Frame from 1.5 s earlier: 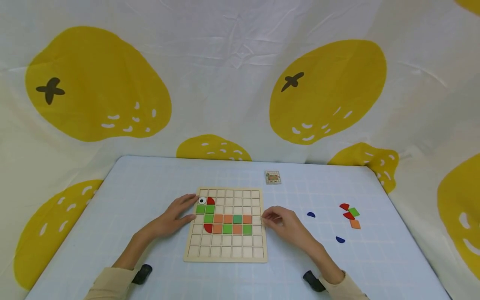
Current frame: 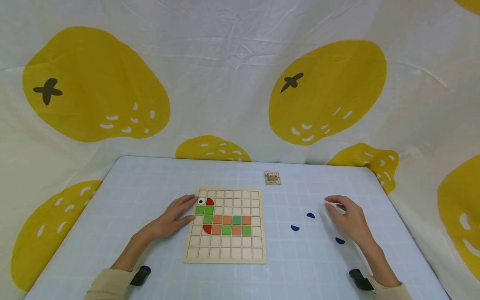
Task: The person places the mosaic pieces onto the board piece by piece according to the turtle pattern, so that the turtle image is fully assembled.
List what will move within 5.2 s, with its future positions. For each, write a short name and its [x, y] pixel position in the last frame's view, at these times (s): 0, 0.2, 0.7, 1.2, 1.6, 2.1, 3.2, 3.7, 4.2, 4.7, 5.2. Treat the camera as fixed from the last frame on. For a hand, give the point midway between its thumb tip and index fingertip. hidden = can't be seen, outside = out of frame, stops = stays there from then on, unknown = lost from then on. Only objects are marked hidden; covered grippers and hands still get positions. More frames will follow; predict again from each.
green square tile: [353, 213] [353, 213] [353, 213] [354, 213] [354, 214] [344, 211] [305, 201] [288, 198] [271, 198] [253, 202] [238, 204]
right hand: [327, 203] [334, 204] [351, 209] [353, 214] [352, 215] [345, 211] [308, 201] [290, 198] [272, 199] [254, 201] [238, 204]

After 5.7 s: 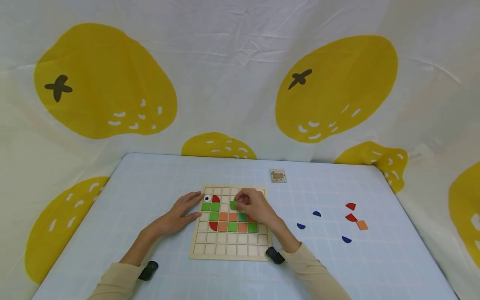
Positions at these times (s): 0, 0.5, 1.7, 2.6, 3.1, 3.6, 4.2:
right hand: [233, 205] [233, 209] [261, 202] [300, 202] [320, 204] [339, 207] [354, 217]

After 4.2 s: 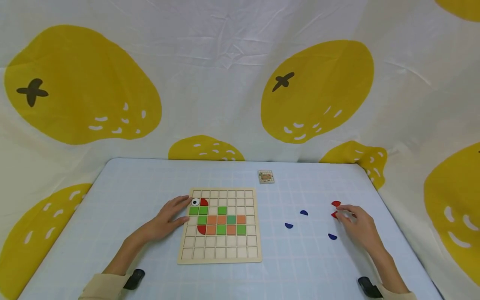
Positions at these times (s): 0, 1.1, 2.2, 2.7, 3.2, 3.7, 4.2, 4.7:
orange square tile: hidden [345, 219] [307, 204] [290, 200] [276, 199] [259, 199] [245, 201] [234, 206]
right hand: [339, 214] [338, 219] [305, 204] [289, 201] [274, 199] [259, 199] [245, 203] [234, 207]

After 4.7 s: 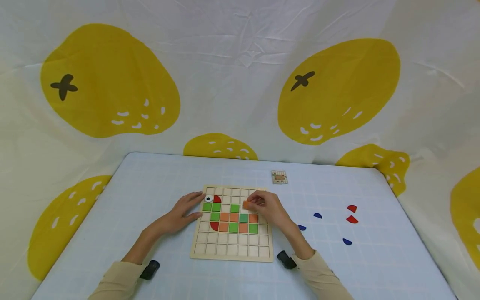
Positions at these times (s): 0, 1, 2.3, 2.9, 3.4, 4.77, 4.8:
right hand: [246, 205] [248, 207] [299, 205] [327, 211] [344, 221] stops

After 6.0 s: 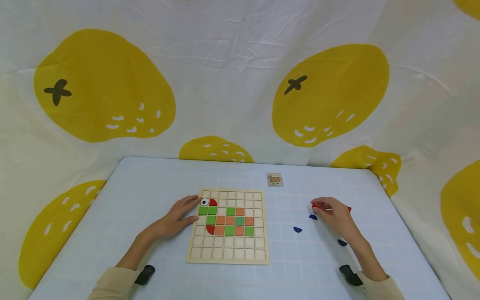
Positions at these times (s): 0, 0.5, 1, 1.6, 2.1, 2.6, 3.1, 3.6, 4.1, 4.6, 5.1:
red quarter-circle tile: [317, 205] [301, 201] [281, 198] [262, 197] [245, 196] [231, 200] [222, 206] [221, 211] stops
right hand: [314, 207] [299, 204] [279, 200] [260, 198] [244, 199] [230, 202] [220, 208] [219, 212] [223, 209] [241, 205] [260, 201]

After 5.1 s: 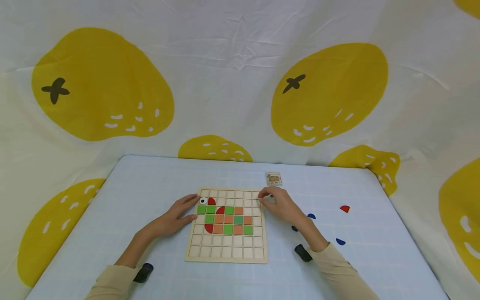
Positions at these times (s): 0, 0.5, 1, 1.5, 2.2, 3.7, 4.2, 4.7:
red quarter-circle tile: [345, 208] [345, 208] [345, 208] [345, 208] [345, 208] [326, 203] [310, 200] [291, 198]
right hand: [258, 200] [282, 199] [305, 200] [323, 201] [337, 207] [323, 206] [307, 203] [287, 201]

